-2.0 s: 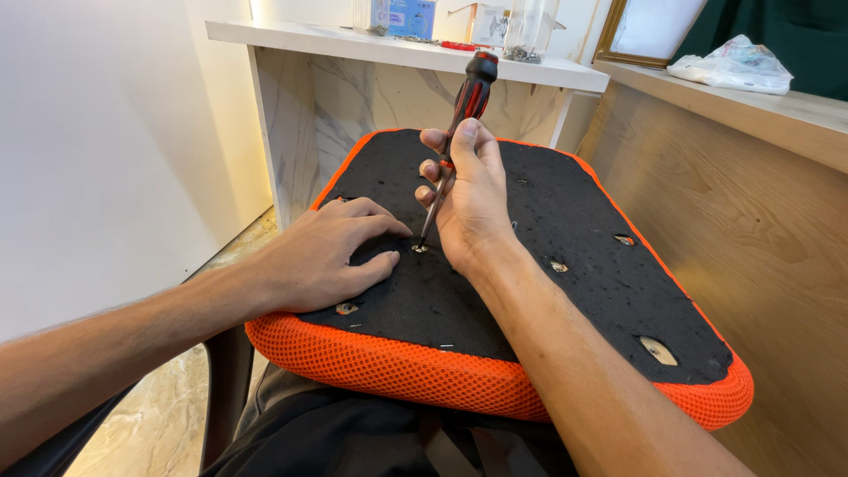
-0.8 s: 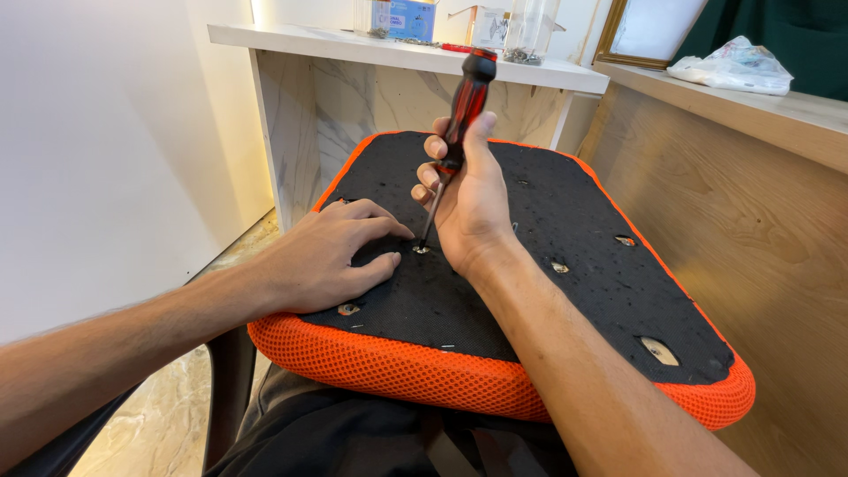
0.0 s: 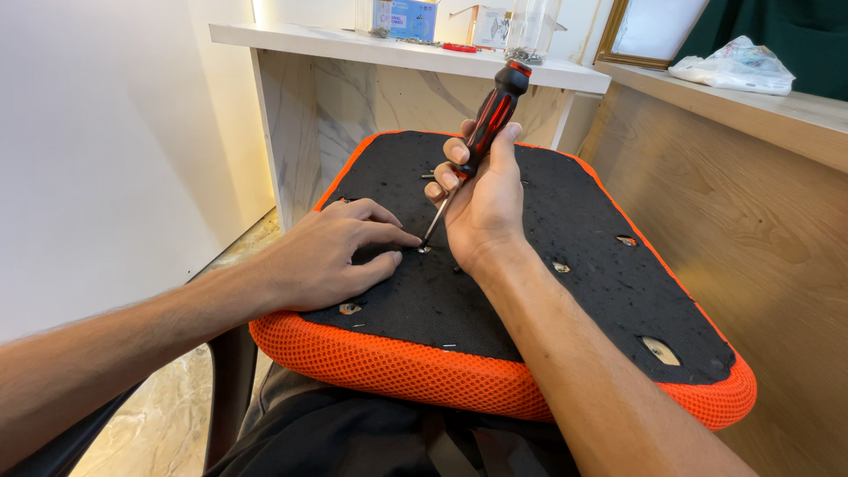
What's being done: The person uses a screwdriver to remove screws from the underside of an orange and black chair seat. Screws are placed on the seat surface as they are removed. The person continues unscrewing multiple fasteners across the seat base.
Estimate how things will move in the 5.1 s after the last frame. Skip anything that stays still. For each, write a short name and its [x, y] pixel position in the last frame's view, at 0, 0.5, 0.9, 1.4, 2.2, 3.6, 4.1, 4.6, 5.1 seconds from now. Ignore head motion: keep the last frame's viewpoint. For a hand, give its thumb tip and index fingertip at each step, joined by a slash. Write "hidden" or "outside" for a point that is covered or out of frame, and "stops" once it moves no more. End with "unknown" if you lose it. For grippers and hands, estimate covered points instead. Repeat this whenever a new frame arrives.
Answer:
red and black screwdriver: [478, 146] [483, 148] [484, 148] [479, 145] [485, 151] [474, 146] [488, 151] [490, 152] [500, 156]
right hand: [521, 112]/[464, 124] [533, 122]/[477, 141] [530, 117]/[477, 142] [526, 113]/[467, 130] [531, 114]/[482, 142] [519, 103]/[481, 118] [530, 121]/[501, 106] [531, 121]/[500, 101] [552, 126]/[510, 109]

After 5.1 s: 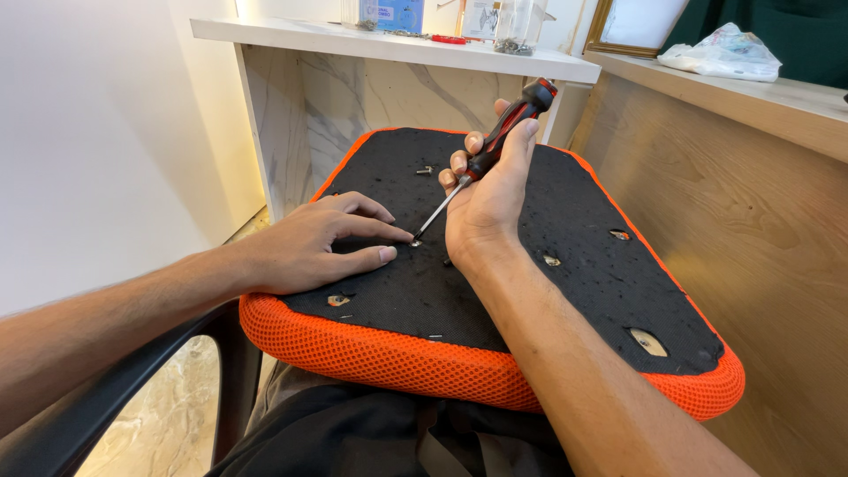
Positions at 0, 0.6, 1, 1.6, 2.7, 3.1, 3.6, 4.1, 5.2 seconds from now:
red and black screwdriver: [489, 152] [456, 138] [470, 139] [480, 148] [442, 135] [453, 139] [458, 137] [465, 138] [477, 144]
left hand: [386, 257]/[407, 242] [388, 261]/[406, 244] [386, 259]/[404, 242] [386, 259]/[402, 243] [388, 262]/[399, 240] [388, 259]/[395, 234] [400, 273]/[393, 219] [402, 270]/[394, 219] [416, 261]/[401, 218]
right hand: [539, 121]/[497, 106] [492, 102]/[450, 87] [510, 109]/[470, 88] [527, 113]/[484, 107] [478, 106]/[434, 128] [487, 109]/[451, 126] [506, 105]/[450, 122] [516, 107]/[451, 118] [529, 114]/[466, 125]

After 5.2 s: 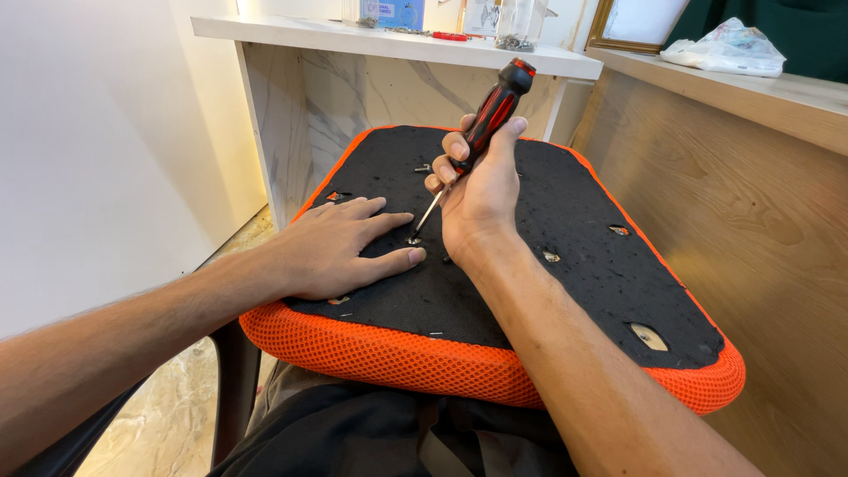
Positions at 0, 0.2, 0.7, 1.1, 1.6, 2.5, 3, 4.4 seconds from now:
right hand: [528, 109]/[465, 122] [519, 105]/[466, 129] [528, 108]/[458, 125] [515, 103]/[447, 118] [514, 102]/[460, 129] [529, 101]/[459, 119] [516, 104]/[460, 119] [531, 106]/[469, 138]

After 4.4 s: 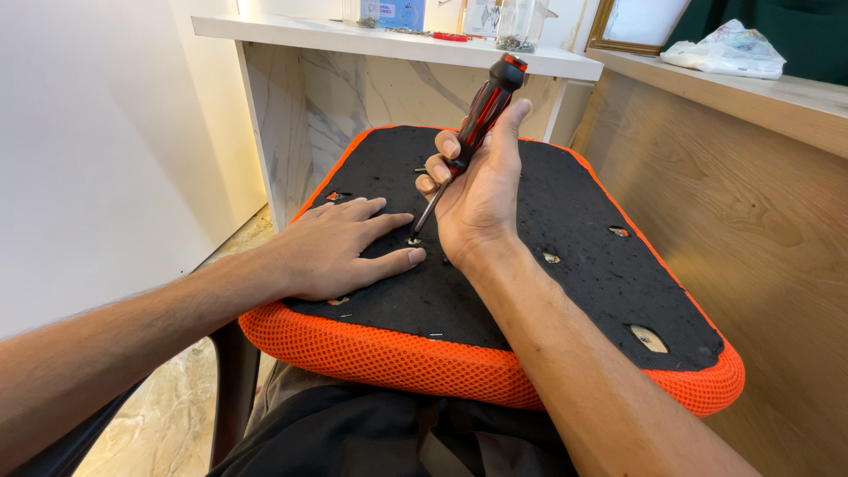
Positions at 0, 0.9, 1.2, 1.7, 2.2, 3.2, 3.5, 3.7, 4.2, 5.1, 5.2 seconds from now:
red and black screwdriver: [472, 136] [476, 140] [470, 138] [480, 142] [477, 140] [473, 153] [491, 151] [491, 145] [475, 138] [482, 145] [484, 146]
right hand: [532, 108]/[471, 140] [530, 105]/[463, 120] [521, 104]/[470, 123] [531, 105]/[469, 120] [538, 109]/[472, 125] [529, 105]/[470, 129] [550, 114]/[494, 127] [540, 108]/[492, 121] [514, 106]/[470, 117] [517, 108]/[478, 115] [520, 110]/[482, 117]

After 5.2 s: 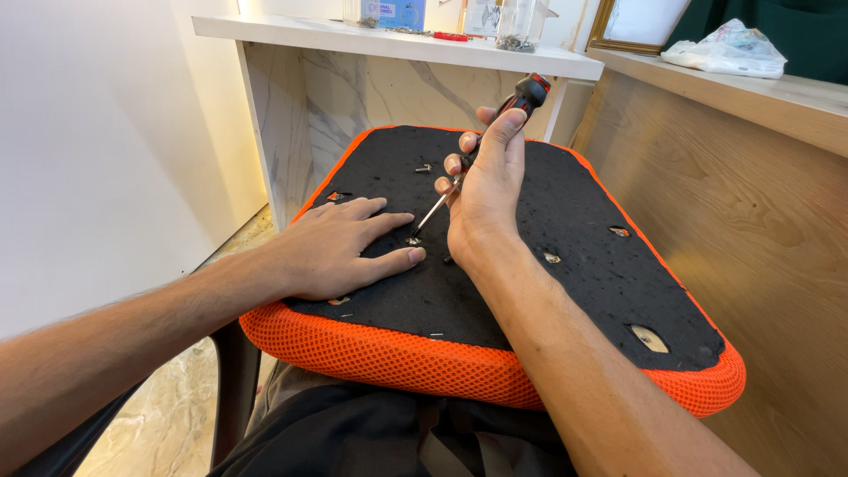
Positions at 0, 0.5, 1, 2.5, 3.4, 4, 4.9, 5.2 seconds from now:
red and black screwdriver: [484, 146] [469, 138] [465, 136] [477, 145] [484, 144] [483, 142] stops
right hand: [520, 110]/[481, 117] [501, 105]/[461, 115] [506, 100]/[464, 132] [533, 87]/[482, 111] [554, 99]/[483, 102] [550, 97]/[492, 116] [543, 90]/[471, 106] [541, 93]/[472, 107]

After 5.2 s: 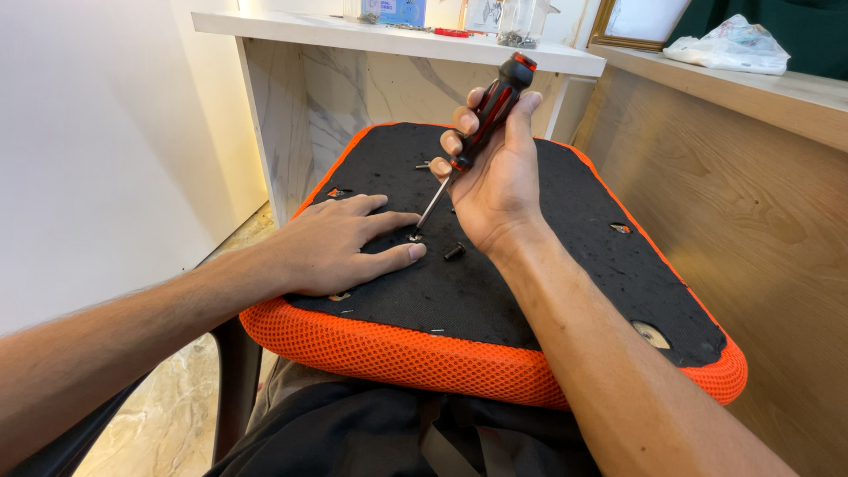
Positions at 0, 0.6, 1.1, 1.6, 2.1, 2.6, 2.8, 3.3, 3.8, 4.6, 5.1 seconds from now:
red and black screwdriver: [481, 134] [483, 137] [488, 139] [483, 135] [484, 134] [485, 138] [487, 138] [485, 139] [486, 142] [481, 149] [503, 147]
right hand: [544, 87]/[474, 101] [549, 91]/[485, 101] [555, 93]/[487, 102] [549, 89]/[489, 108] [549, 81]/[480, 97] [554, 90]/[492, 114] [548, 89]/[482, 99] [550, 96]/[495, 111] [552, 98]/[488, 101] [543, 97]/[484, 107] [575, 106]/[520, 100]

